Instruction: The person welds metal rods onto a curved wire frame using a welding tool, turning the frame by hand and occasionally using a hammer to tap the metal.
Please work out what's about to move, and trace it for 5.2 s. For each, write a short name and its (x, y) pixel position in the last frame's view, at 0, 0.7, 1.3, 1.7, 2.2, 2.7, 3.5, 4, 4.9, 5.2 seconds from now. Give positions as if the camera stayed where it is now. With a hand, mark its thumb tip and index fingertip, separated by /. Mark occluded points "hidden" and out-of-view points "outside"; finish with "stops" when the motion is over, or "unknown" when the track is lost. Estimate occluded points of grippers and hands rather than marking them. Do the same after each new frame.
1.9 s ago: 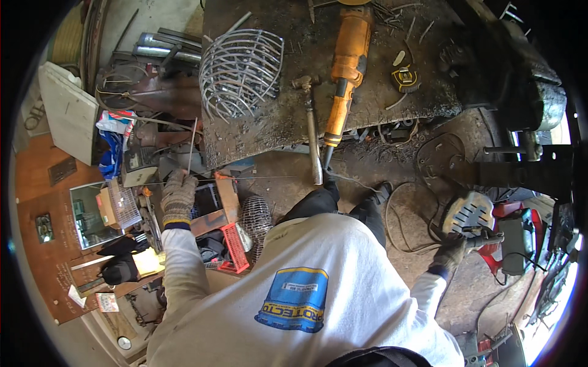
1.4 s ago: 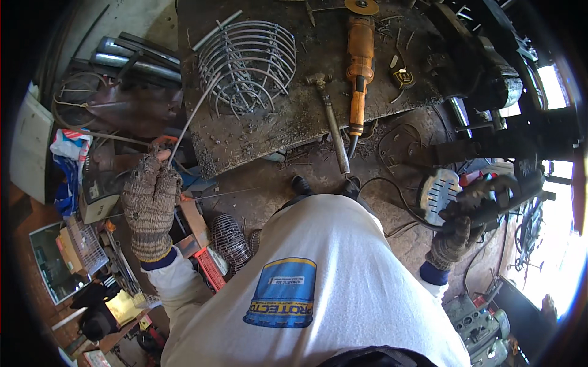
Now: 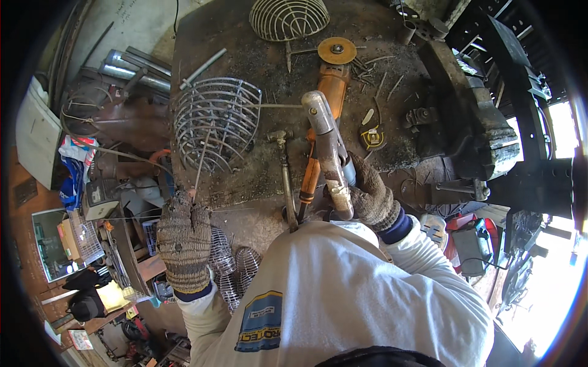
welding electrode holder: (329, 154) (327, 151) (309, 113) (304, 112) (259, 101) (254, 91) (378, 93) (375, 87) (365, 90) (368, 121)
right hand: (332, 188)/(329, 157) (321, 195)/(322, 157) (305, 160)/(322, 110) (282, 150)/(282, 126) (252, 141)/(252, 96) (247, 138)/(252, 93) (369, 118)/(370, 96) (368, 103)/(369, 91) (351, 92)/(363, 69) (236, 147)/(243, 123)

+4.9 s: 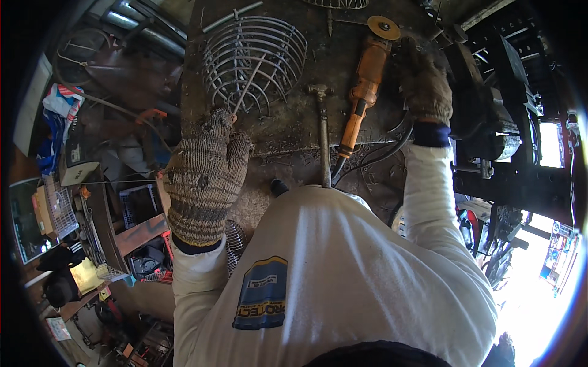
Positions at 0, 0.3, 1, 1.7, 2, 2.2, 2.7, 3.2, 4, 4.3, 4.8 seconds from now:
welding electrode holder: (413, 64) (417, 89) (420, 77) (421, 83) (424, 73) (426, 69) (427, 79) (427, 79) (426, 73) (448, 84) (534, 239)
left hand: (237, 139)/(233, 114) (235, 141)/(229, 116) (234, 141)/(227, 116) (224, 143)/(220, 122) (231, 140)/(222, 117) (233, 141)/(227, 115) (235, 140)/(230, 112) (233, 141)/(226, 114) (211, 135)/(214, 121) (230, 141)/(223, 117) (224, 132)/(217, 112)
right hand: (399, 63)/(409, 48) (282, 87)/(290, 66) (405, 93)/(422, 93) (412, 91)/(430, 90) (416, 76)/(431, 77) (419, 74)/(436, 78) (418, 87)/(436, 84) (420, 91)/(431, 82) (426, 98)/(442, 84) (438, 114)/(464, 99) (521, 231)/(532, 229)

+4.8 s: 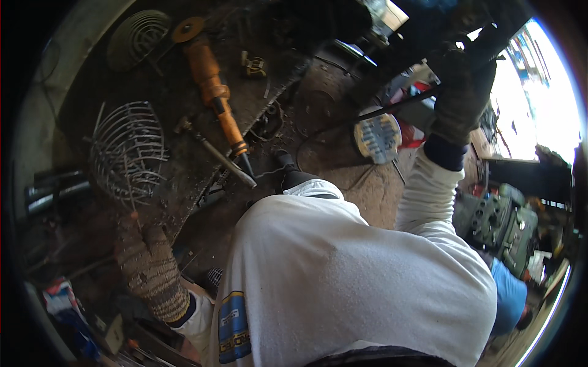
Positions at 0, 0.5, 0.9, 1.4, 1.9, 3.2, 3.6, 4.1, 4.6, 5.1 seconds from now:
welding electrode holder: (478, 53) (403, 124) (383, 126) (376, 135) hidden hidden hidden hidden hidden hidden
thin metal rod: (127, 183) (115, 208) (105, 211) (116, 200) (129, 187) (128, 180) (126, 181) (127, 179) (136, 181) (130, 190)
left hand: (149, 224)/(134, 216) (125, 234)/(116, 224) (121, 231)/(111, 229) (134, 231)/(129, 230) (146, 227)/(130, 219) (155, 228)/(133, 215) (149, 226)/(128, 213) (154, 227)/(134, 211) (160, 232)/(138, 216) (161, 242)/(138, 228)
right hand: (455, 58)/(465, 47) (393, 135)/(404, 130) (379, 136)/(386, 138) (372, 135)/(383, 133) (337, 119)/(340, 103) (153, 158)/(152, 139) (160, 160)/(151, 137) stops

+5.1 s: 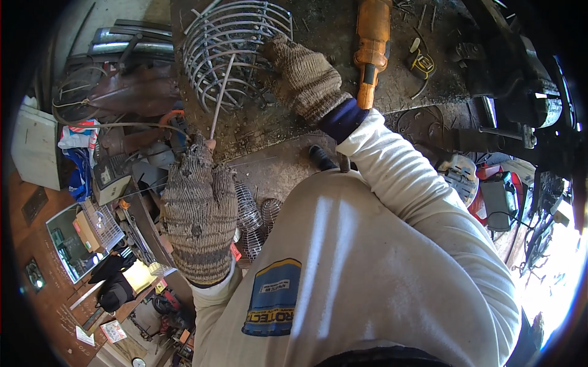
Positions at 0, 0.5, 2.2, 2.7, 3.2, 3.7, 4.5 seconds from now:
left hand: (224, 168)/(208, 142) (221, 167)/(206, 143) (215, 165)/(202, 140) (214, 165)/(202, 137) (208, 162)/(198, 136) stops

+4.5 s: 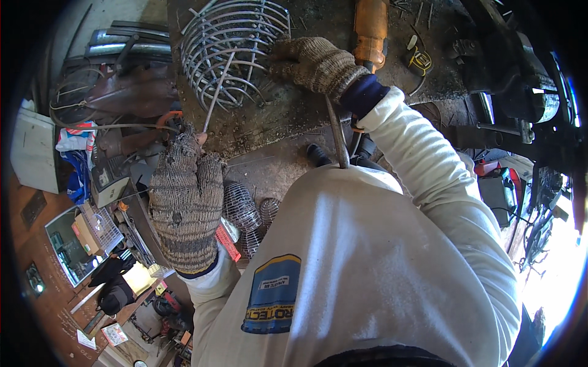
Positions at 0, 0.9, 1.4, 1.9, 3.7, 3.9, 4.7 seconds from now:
welding electrode holder: hidden hidden hidden hidden (467, 215) (474, 218) (442, 80)
left hand: (210, 159)/(198, 133) (210, 164)/(201, 139) (208, 165)/(200, 139) (210, 162)/(199, 137) (194, 148)/(187, 126) (211, 143)/(200, 121) (208, 153)/(196, 128)
right hand: (276, 71)/(275, 56) (361, 67)/(360, 42) (378, 132)/(379, 104) (432, 174)/(441, 161) (446, 210)/(446, 208) (443, 223)/(458, 209) (435, 136)/(421, 102)

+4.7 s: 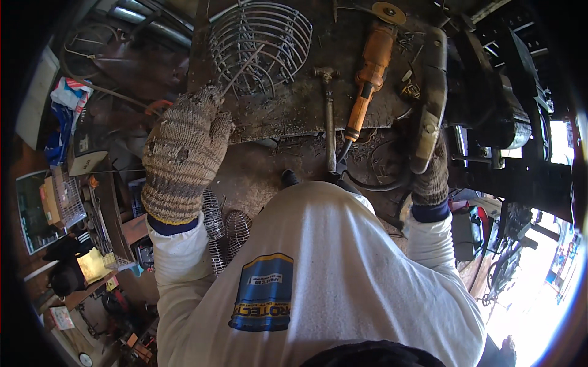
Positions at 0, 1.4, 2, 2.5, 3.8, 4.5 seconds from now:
welding electrode holder: (431, 101) (341, 114) (341, 114) (349, 111) (342, 58) (365, 69)
right hand: (421, 142)/(410, 118) (347, 145)/(350, 112) (346, 144)/(350, 112) (352, 145)/(356, 115) (344, 95)/(335, 75) (367, 99)/(346, 80)

